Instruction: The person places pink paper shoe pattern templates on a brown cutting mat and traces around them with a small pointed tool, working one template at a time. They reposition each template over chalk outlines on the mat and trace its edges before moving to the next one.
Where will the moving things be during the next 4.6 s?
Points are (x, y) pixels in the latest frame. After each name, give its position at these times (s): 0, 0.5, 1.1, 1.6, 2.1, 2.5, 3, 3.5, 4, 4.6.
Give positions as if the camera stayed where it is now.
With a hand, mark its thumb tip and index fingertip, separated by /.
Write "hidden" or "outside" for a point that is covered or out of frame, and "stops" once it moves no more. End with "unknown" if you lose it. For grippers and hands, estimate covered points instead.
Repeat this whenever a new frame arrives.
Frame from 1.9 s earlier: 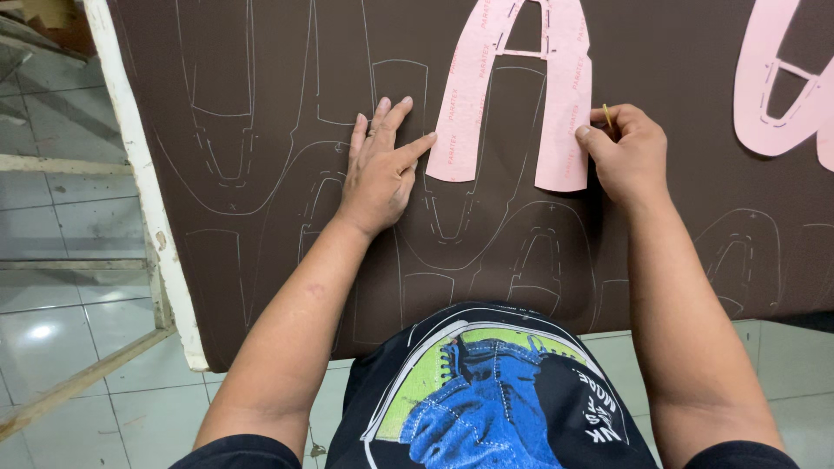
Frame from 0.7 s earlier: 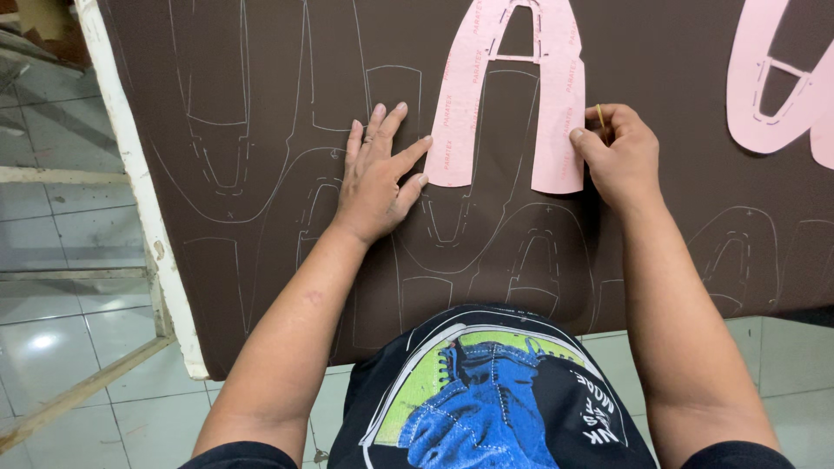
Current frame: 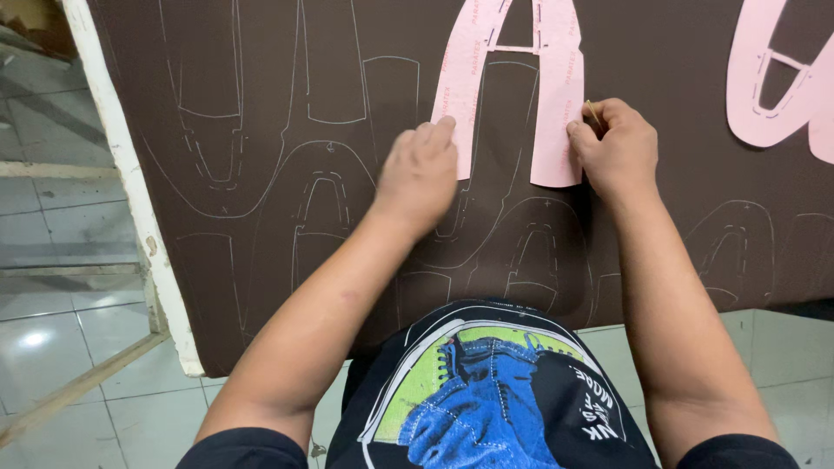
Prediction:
pink paper shoe template: (541, 52) (536, 36) stops
thin gold tracing pen: (593, 113) (432, 154) (467, 23) outside (602, 47) (596, 137) (595, 189) (543, 188) (560, 53) (559, 47)
left hand: (447, 164)/(452, 148) (502, 180)/(499, 145) (481, 126)/(464, 76) (478, 125)/(485, 58) (484, 117)/(540, 58) (478, 120)/(546, 66) (462, 113)/(543, 64) (466, 109)/(541, 61) (481, 106)/(526, 51) (483, 111)/(527, 55)
right hand: (575, 126)/(588, 118) (439, 146)/(437, 139) (454, 11)/(452, 15) outside (596, 30)/(597, 40) (596, 132)/(598, 132) (589, 188)/(590, 186) (551, 191)/(551, 185) (552, 48)/(556, 48) (550, 37)/(551, 34)

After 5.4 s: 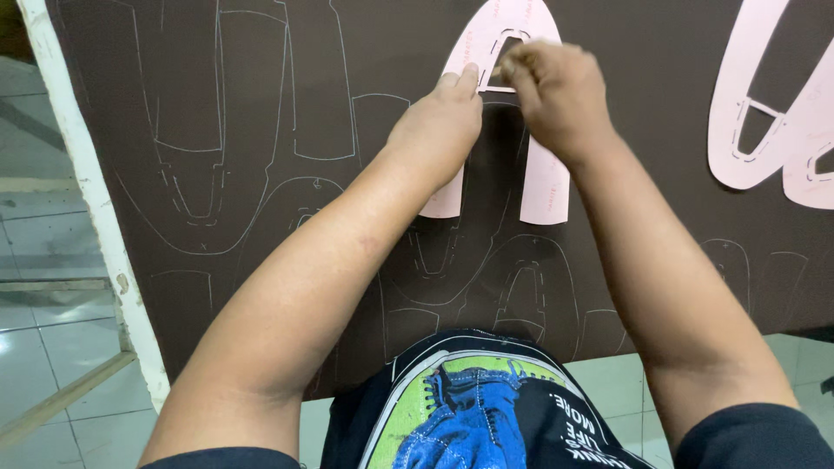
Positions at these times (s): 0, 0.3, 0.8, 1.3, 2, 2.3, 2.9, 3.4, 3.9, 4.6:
thin gold tracing pen: (506, 69) (510, 85) (497, 87) (489, 175) (442, 221) (460, 203) (502, 74) (519, 39) (528, 17) (552, 16)
left hand: (456, 129)/(466, 109) (452, 126)/(465, 105) (450, 128)/(465, 105) (434, 186)/(468, 96) (440, 184)/(468, 99) (446, 144)/(468, 103) (443, 167)/(469, 97) (463, 121)/(475, 84) (468, 126)/(486, 68) (478, 126)/(523, 77)
right hand: (503, 53)/(503, 54) (511, 77)/(508, 80) (495, 84)/(499, 80) (497, 180)/(491, 175) (448, 229)/(446, 222) (470, 202)/(467, 195) (505, 63)/(506, 64) (517, 25)/(515, 28) outside outside/(542, 3)

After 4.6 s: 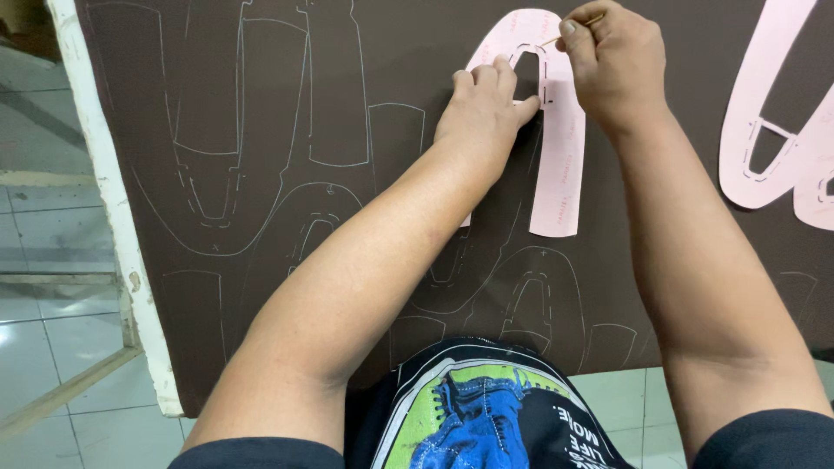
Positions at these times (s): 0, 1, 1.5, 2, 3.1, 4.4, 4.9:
pink paper shoe template: (549, 107) (549, 107) (549, 107) (549, 107) (549, 107) (548, 138) (725, 196)
thin gold tracing pen: (568, 33) (568, 60) (572, 73) (572, 95) (530, 88) hidden hidden
left hand: (490, 136)/(535, 90) (490, 136)/(537, 102) (492, 135)/(536, 102) (488, 136)/(538, 103) (448, 176)/(476, 100) (467, 220)/(459, 165) (442, 252)/(419, 201)
right hand: (562, 11)/(558, 19) (567, 51)/(565, 49) (568, 60)/(569, 62) (574, 90)/(576, 89) (532, 87)/(528, 84) (566, 186)/(570, 187) (820, 239)/(819, 227)

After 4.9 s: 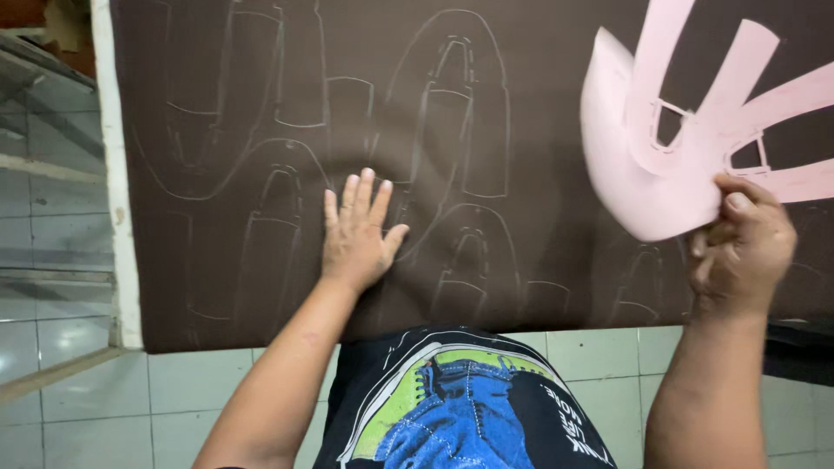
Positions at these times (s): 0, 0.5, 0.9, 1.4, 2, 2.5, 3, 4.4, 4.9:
pink paper shoe template: (645, 169) (575, 207) (573, 203) (576, 213) (561, 217) (568, 214) (570, 212) stops
thin gold tracing pen: hidden (645, 174) (634, 160) (633, 173) (637, 173) (640, 174) (631, 175) (648, 176) (647, 177)
pink paper shoe template: (672, 107) (672, 107) (672, 107) (672, 107) (701, 70) (714, 108) stops
left hand: (404, 229)/(383, 180) (490, 240)/(483, 202) (502, 233)/(492, 187) (502, 235)/(496, 191) (495, 235)/(486, 191) (495, 232)/(492, 189) (502, 229)/(496, 185) (496, 223)/(493, 181) (491, 222)/(495, 180)
right hand: (724, 198)/(721, 188) (615, 183)/(628, 161) (603, 170)/(612, 149) (603, 186)/(609, 179) (669, 122)/(678, 100) (607, 173)/(604, 172) (598, 173)/(620, 161) (616, 179)/(615, 173) (616, 181)/(615, 174)

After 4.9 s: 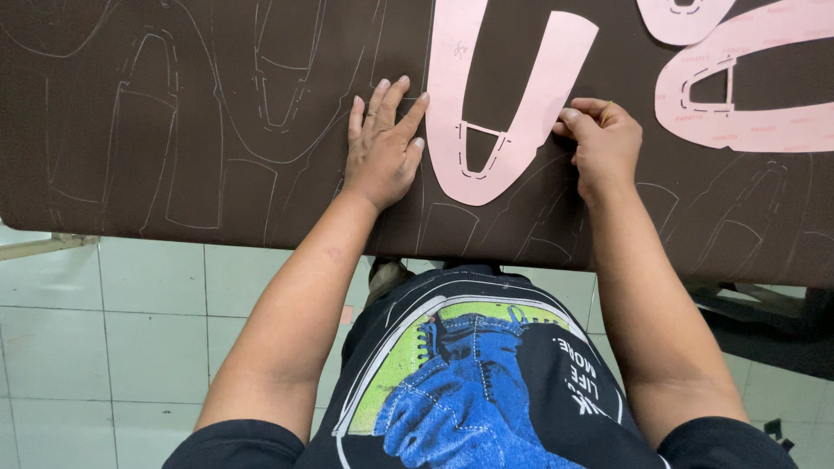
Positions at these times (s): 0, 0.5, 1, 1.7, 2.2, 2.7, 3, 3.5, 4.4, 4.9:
left hand: (422, 142)/(430, 91) (432, 151)/(430, 94) stops

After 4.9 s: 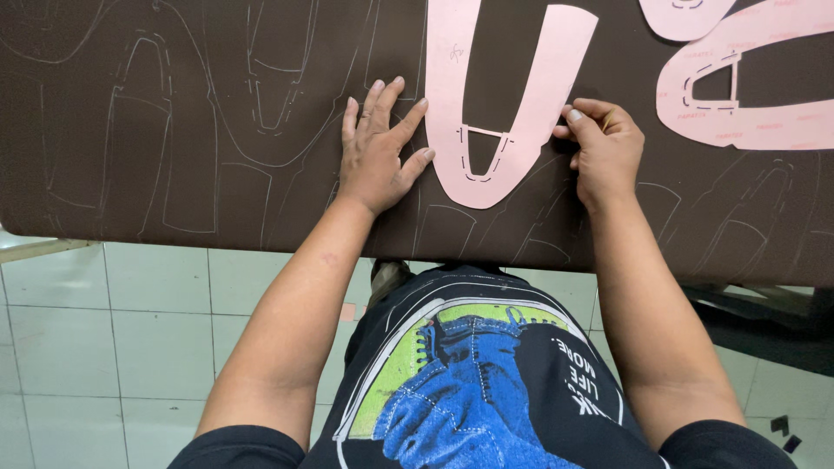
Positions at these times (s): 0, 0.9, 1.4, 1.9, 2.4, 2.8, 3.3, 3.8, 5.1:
thin gold tracing pen: (607, 117) (605, 118) (601, 119) (657, 53) (442, 134) (435, 61) outside outside (486, 161)
left hand: (434, 154)/(427, 104) (436, 153)/(429, 97) (443, 167)/(429, 102) (447, 154)/(458, 116) (495, 170)/(491, 151) (479, 143)/(457, 111) (455, 118)/(444, 41) (447, 175)/(449, 57) (449, 177)/(448, 56)
right hand: (574, 111)/(576, 104) (573, 108)/(575, 103) (574, 112)/(575, 104) (690, 24)/(671, 34) (441, 125)/(441, 120) (420, 48)/(423, 56) outside outside (498, 173)/(494, 163)

